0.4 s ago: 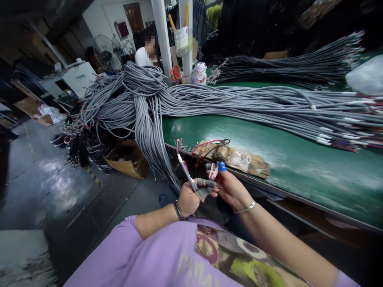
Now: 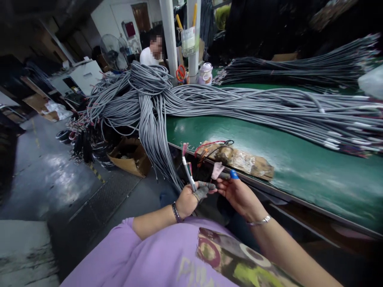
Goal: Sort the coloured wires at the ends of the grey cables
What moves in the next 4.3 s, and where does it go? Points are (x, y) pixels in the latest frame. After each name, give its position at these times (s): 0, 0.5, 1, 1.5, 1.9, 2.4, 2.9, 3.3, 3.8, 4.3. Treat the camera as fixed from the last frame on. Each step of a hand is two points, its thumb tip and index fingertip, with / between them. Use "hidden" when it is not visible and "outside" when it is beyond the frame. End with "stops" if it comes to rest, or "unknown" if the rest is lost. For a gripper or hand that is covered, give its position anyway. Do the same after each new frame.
grey cable with coloured wire ends: (192, 183) (204, 195) (201, 199) (202, 207) (189, 198) (187, 193) (186, 189) (188, 189) (192, 193) (189, 188)
left hand: (209, 187)/(213, 186) (220, 211)/(214, 217) (216, 220)/(219, 214) (215, 223)/(218, 218) (203, 194)/(209, 190) (203, 188)/(206, 189) (201, 187)/(202, 191) (202, 187)/(198, 195) (208, 193)/(203, 200) (203, 184)/(200, 190)
right hand: (228, 171)/(221, 178) (209, 204)/(203, 197) (219, 198)/(212, 194) (205, 215)/(195, 209) (214, 200)/(208, 201) (201, 207)/(197, 208) (197, 205)/(198, 212) (202, 187)/(206, 189) (203, 188)/(207, 192) (206, 187)/(210, 192)

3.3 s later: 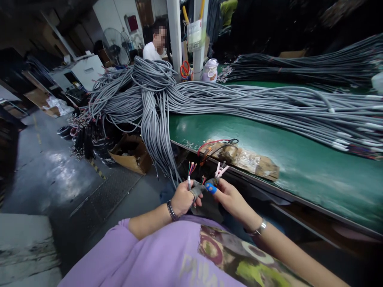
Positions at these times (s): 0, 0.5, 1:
left hand: (205, 186)/(200, 193) (212, 192)/(206, 199) (206, 183)/(202, 189)

